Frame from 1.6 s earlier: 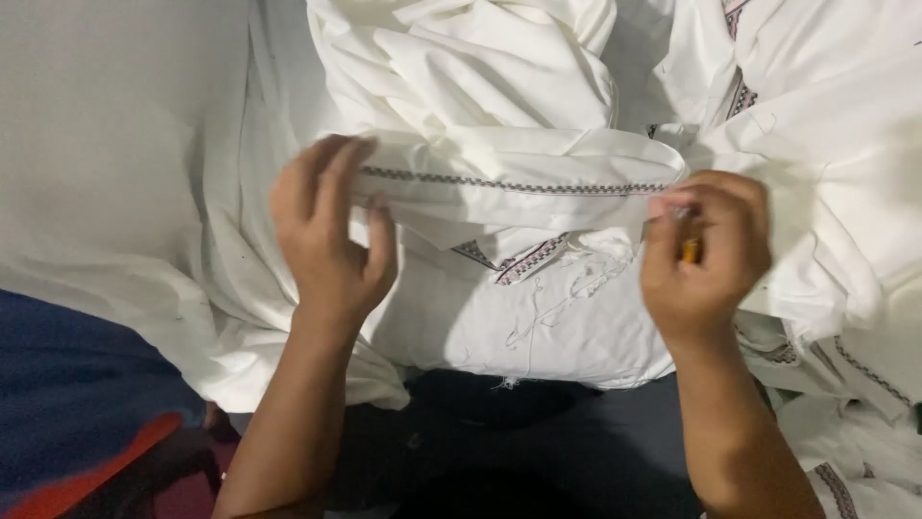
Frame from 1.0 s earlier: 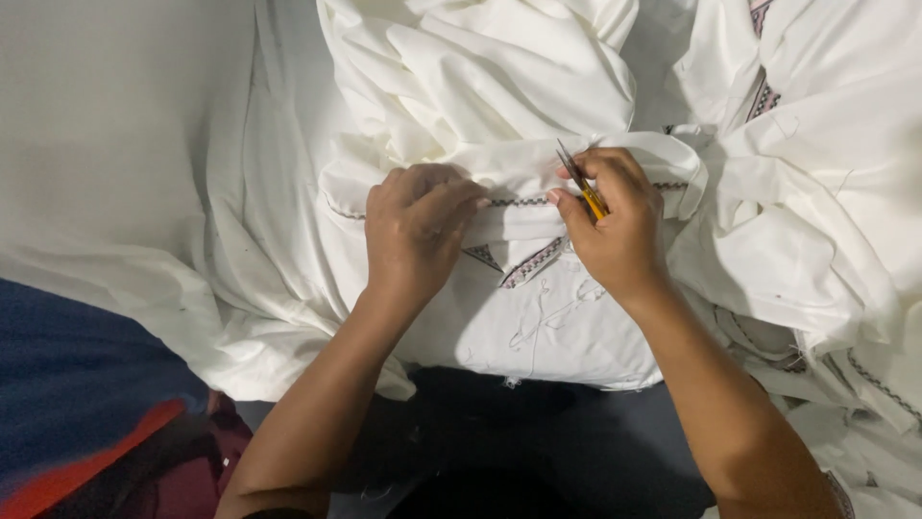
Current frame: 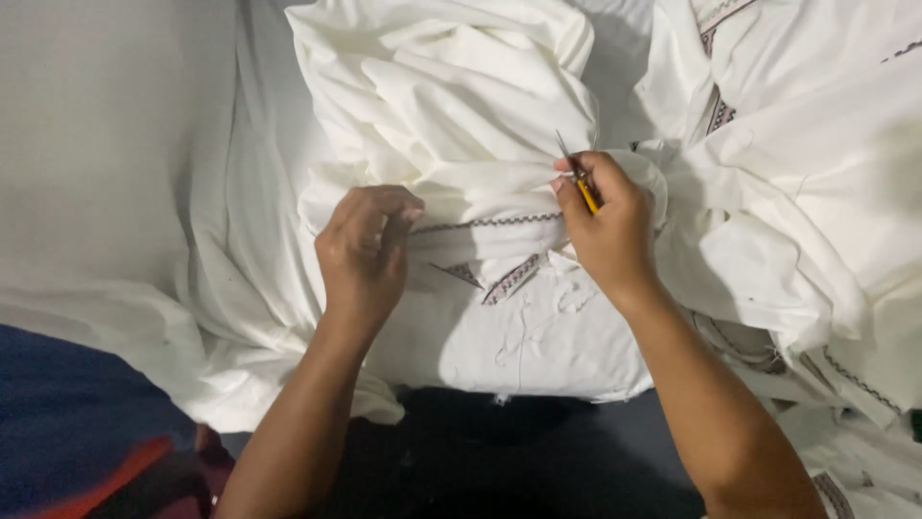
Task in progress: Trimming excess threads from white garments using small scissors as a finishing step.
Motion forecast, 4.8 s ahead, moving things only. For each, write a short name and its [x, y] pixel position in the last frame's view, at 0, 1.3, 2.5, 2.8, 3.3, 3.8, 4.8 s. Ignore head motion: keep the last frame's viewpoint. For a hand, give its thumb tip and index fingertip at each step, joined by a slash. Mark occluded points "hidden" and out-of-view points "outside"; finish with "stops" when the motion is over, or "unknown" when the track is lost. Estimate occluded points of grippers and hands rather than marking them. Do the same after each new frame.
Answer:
yellow-handled thread snips: [579, 179] [515, 189] [558, 238] [569, 231] [598, 197] [549, 230] [557, 245]
white garment with embroidered trim: [461, 147] [478, 154] [476, 154] [479, 154] [478, 154] [478, 157] [472, 160]
left hand: [417, 197]/[419, 210] [463, 216]/[483, 246] [477, 237]/[490, 244] [484, 247]/[496, 250] [479, 245]/[485, 241] [493, 231]/[486, 192] [454, 230]/[473, 235]
right hand: [563, 178]/[561, 167] [502, 190]/[519, 179] [531, 236]/[539, 221] [546, 225]/[549, 223] [566, 197]/[564, 204] [530, 218]/[538, 213] [561, 248]/[534, 257]

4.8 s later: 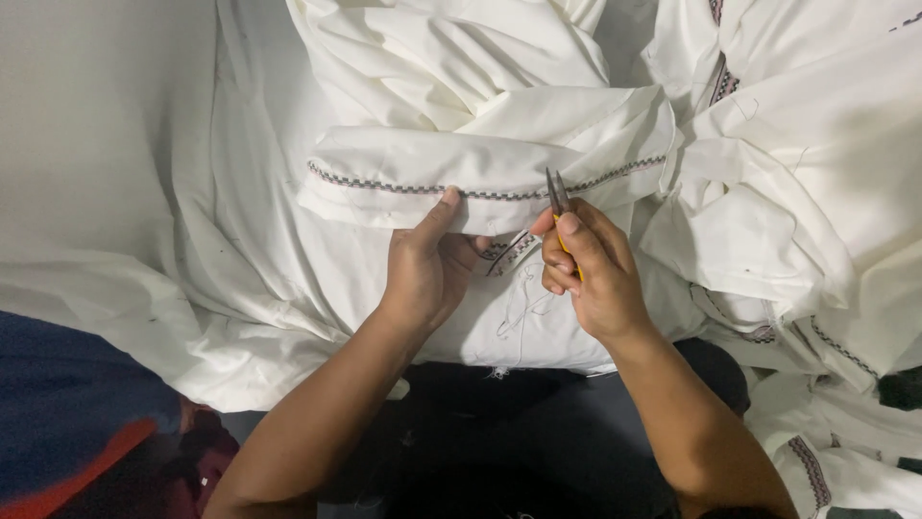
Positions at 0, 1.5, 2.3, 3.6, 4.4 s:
yellow-handled thread snips: [562, 213] [559, 204] [662, 170] [549, 274] [531, 250]
white garment with embroidered trim: [475, 123] [484, 120] [501, 126] stops
left hand: [456, 197]/[474, 203] [334, 202]/[377, 143] [492, 178]/[484, 196] [476, 201]/[481, 210] [486, 213]/[487, 222]
right hand: [566, 216]/[537, 226] [559, 183]/[552, 178] [669, 159]/[667, 174] [557, 259]/[529, 272] [540, 236]/[515, 261]

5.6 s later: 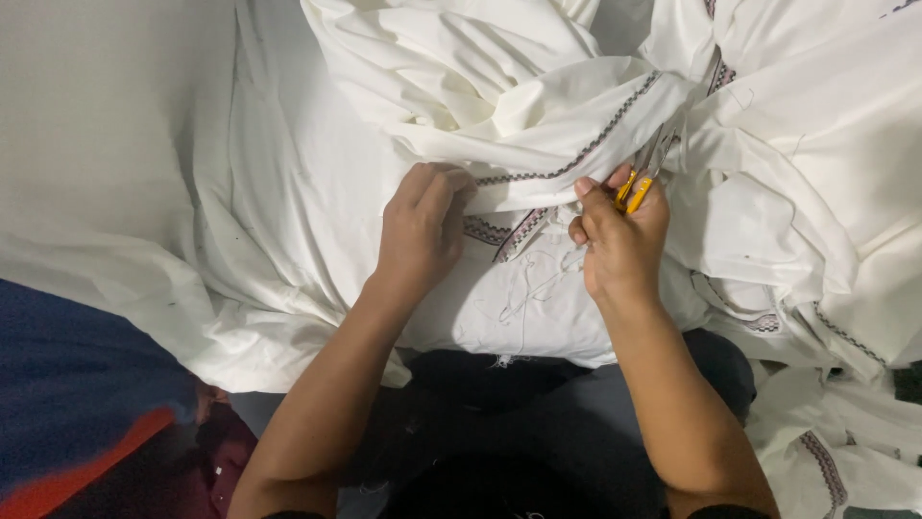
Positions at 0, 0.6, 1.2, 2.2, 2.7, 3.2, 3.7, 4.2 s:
yellow-handled thread snips: [640, 177] [627, 179] [620, 210] [574, 153] [559, 209] [503, 233] [502, 233] [504, 224]
white garment with embroidered trim: [504, 115] [503, 117] [496, 116] [498, 116] [491, 119] [491, 122] [482, 128] [483, 130]
left hand: [464, 186]/[472, 192] [503, 189]/[506, 189] [486, 211]/[493, 222] [444, 205]/[460, 215] [410, 158]/[419, 163] stops
right hand: [584, 183]/[613, 184] [571, 191]/[598, 191] [624, 205]/[601, 203] [547, 155]/[545, 183] [572, 220]/[542, 221] [520, 238]/[499, 256] [515, 235]/[503, 260] [515, 227]/[502, 250]

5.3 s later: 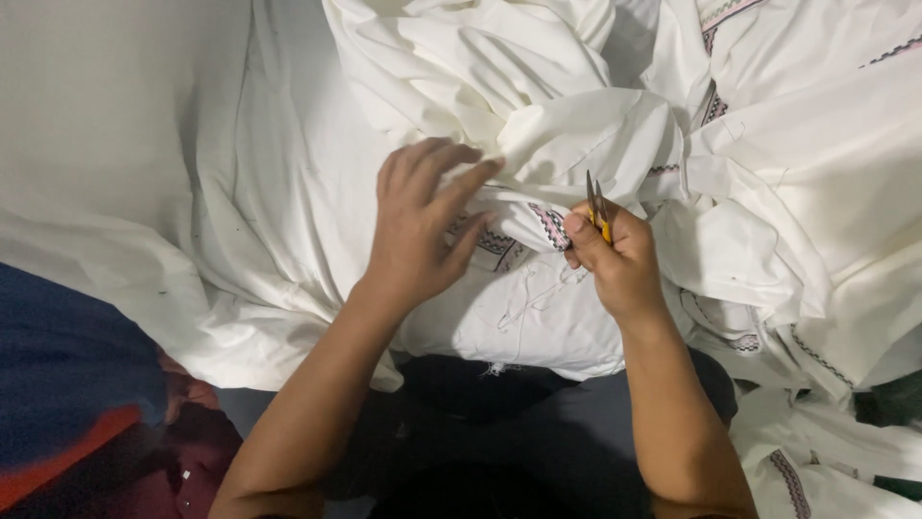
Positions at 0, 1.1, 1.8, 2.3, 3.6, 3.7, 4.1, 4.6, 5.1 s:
yellow-handled thread snips: [598, 211] [527, 232] [573, 223] [598, 211] [741, 180] [660, 198] [615, 233] [548, 191] [748, 179]
white garment with embroidered trim: [509, 127] [503, 134] [507, 130] [510, 124] [519, 82] [506, 101] [510, 131] [516, 120] [540, 119]
left hand: [492, 215]/[500, 165] [502, 216]/[508, 216] [499, 227]/[473, 208] [533, 270]/[527, 264] [303, 48]/[289, 71] [330, 97]/[338, 129] [377, 203]/[405, 180] [424, 158]/[420, 108] [442, 156]/[381, 77]
right hand: [572, 217]/[568, 232] [531, 249]/[538, 216] [546, 218]/[548, 228] [569, 206]/[567, 220] [756, 151]/[766, 154] [654, 183]/[681, 180] [588, 250]/[599, 204] [511, 195]/[557, 139] [703, 173]/[705, 181]

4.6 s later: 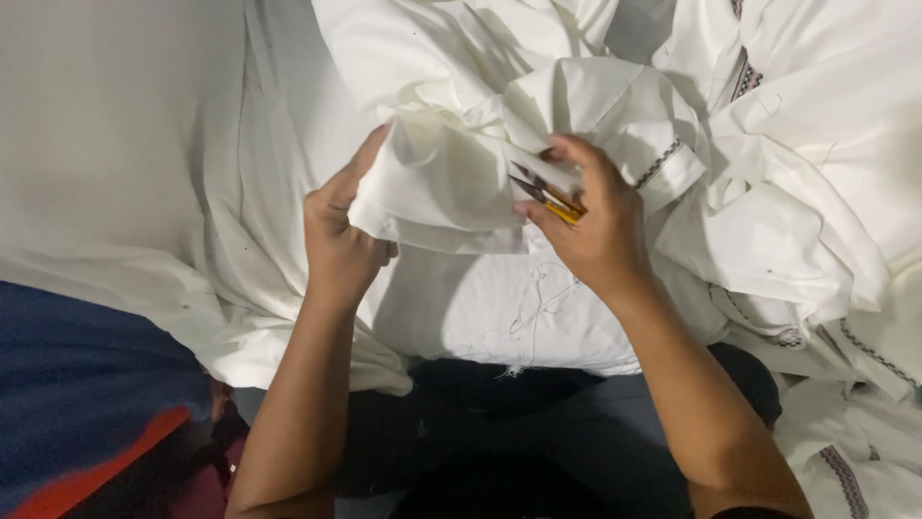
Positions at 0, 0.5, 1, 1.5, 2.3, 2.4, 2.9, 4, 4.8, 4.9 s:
yellow-handled thread snips: [546, 196] [770, 172] [876, 160] [755, 143] [553, 244] [538, 245] [570, 222] [530, 262] [536, 252] [538, 258]
white garment with embroidered trim: [504, 127] [527, 126] [555, 118] [541, 119] [543, 136] stops
left hand: [407, 177]/[398, 125] [421, 176]/[356, 97] [401, 159]/[390, 148] [379, 169]/[346, 134] [495, 228]/[445, 140] [498, 237]/[460, 153] [522, 243]/[525, 214] [493, 211]/[495, 218] [497, 239]/[489, 217] [493, 237]/[488, 215]
right hand: [508, 203]/[552, 141] [717, 170]/[722, 176] [813, 162]/[821, 171] [731, 144]/[734, 150] [532, 240]/[539, 227] [534, 238]/[535, 235] [549, 228]/[547, 233] [538, 246]/[519, 274] [540, 237]/[526, 261] [541, 242]/[528, 268]

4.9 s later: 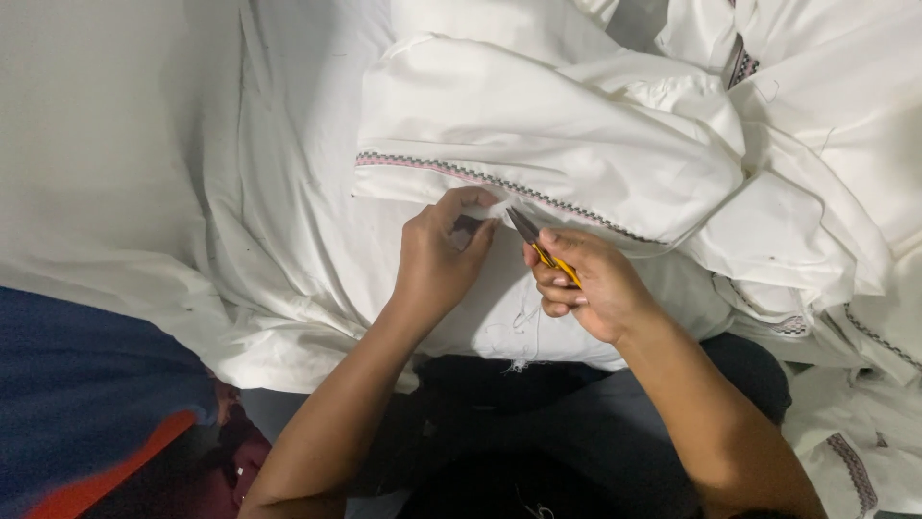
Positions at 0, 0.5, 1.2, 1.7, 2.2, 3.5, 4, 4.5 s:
yellow-handled thread snips: [540, 247] [533, 251] [539, 240] [547, 227] [581, 189] [588, 189] [534, 226] [539, 217]
left hand: [495, 226]/[489, 205] [489, 222]/[486, 198] [489, 223]/[492, 201] [504, 221]/[508, 217] [502, 209]/[503, 211] [498, 213]/[501, 217] [496, 210]/[499, 214] [504, 210]/[508, 217]
right hand: [543, 230]/[530, 257] [540, 233]/[524, 261] [545, 225]/[529, 249] [536, 221]/[542, 218] [561, 203]/[562, 214] [571, 200]/[566, 209] [549, 234]/[534, 262] [554, 221]/[536, 252]

